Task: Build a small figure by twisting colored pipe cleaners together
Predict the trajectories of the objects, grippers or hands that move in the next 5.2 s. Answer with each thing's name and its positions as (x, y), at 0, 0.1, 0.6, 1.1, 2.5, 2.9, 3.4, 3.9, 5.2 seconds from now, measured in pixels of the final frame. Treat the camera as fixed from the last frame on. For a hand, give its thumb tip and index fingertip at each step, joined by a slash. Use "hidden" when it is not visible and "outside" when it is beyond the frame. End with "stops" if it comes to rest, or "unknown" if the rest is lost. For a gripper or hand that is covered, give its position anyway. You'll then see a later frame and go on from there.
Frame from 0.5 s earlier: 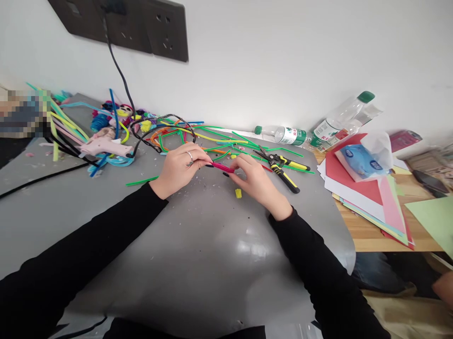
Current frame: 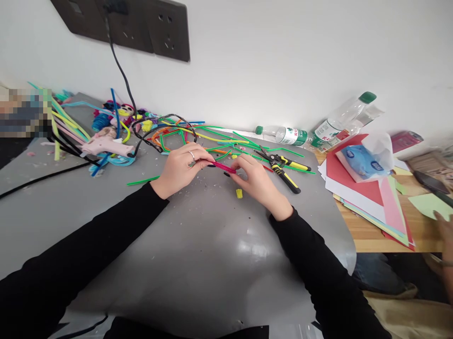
right hand: (232, 171)/(234, 175) (232, 171)/(234, 175) (232, 172)/(232, 174) (233, 171)/(233, 174) (231, 169)/(229, 167) (232, 169)/(230, 169) (230, 170)/(228, 171) (230, 169)/(226, 171) (229, 170)/(227, 166)

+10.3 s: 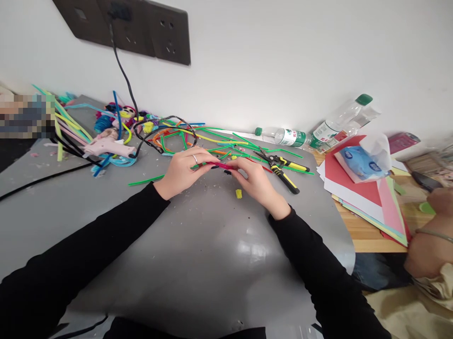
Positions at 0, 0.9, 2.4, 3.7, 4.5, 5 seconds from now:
left hand: (215, 163)/(219, 164) (216, 165)/(218, 166) (222, 171)/(223, 160) (215, 156)/(204, 157) (216, 159)/(212, 156) (215, 153)/(208, 155)

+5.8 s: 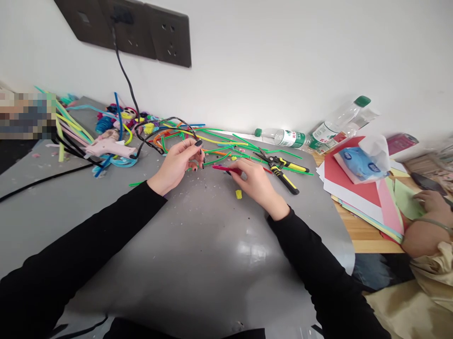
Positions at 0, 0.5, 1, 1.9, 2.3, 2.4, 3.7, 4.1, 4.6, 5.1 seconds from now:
left hand: (208, 143)/(197, 153) (213, 154)/(202, 154) (215, 157)/(208, 152) (204, 140)/(206, 152) (206, 141)/(198, 153) (204, 140)/(196, 153) (205, 142)/(196, 149) (208, 144)/(201, 149) (209, 148)/(205, 149) (209, 148)/(206, 148)

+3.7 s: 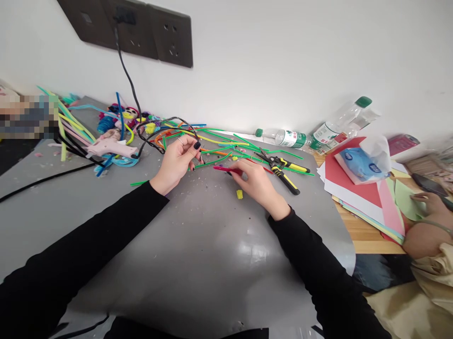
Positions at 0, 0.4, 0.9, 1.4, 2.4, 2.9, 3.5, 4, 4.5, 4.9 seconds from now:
left hand: (207, 142)/(198, 149) (210, 144)/(203, 149) (211, 148)/(207, 149) (210, 148)/(207, 148) (212, 152)/(210, 157) (218, 169)/(220, 170) stops
right hand: (233, 172)/(230, 174) (233, 172)/(229, 174) (233, 171)/(229, 174) (233, 172)/(230, 175) (233, 172)/(229, 174) (230, 171)/(226, 174) (230, 171)/(227, 176) (230, 172)/(225, 169) (238, 163)/(238, 168) (233, 171)/(226, 174)

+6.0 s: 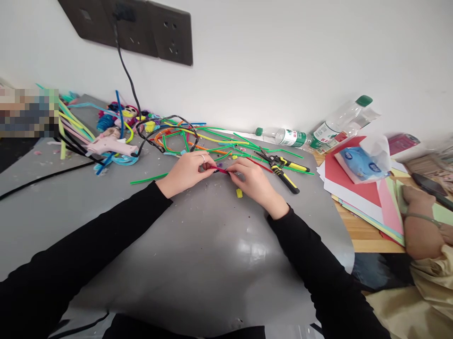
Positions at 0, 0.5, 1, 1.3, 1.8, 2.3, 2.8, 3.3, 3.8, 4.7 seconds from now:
right hand: (231, 172)/(226, 175) (230, 172)/(226, 177) (233, 171)/(230, 174) (238, 167)/(235, 169) (240, 163)/(234, 165) (230, 171)/(227, 175) (243, 162)/(240, 165) (239, 162)/(239, 167) (229, 172)/(222, 173) (229, 172)/(223, 176)

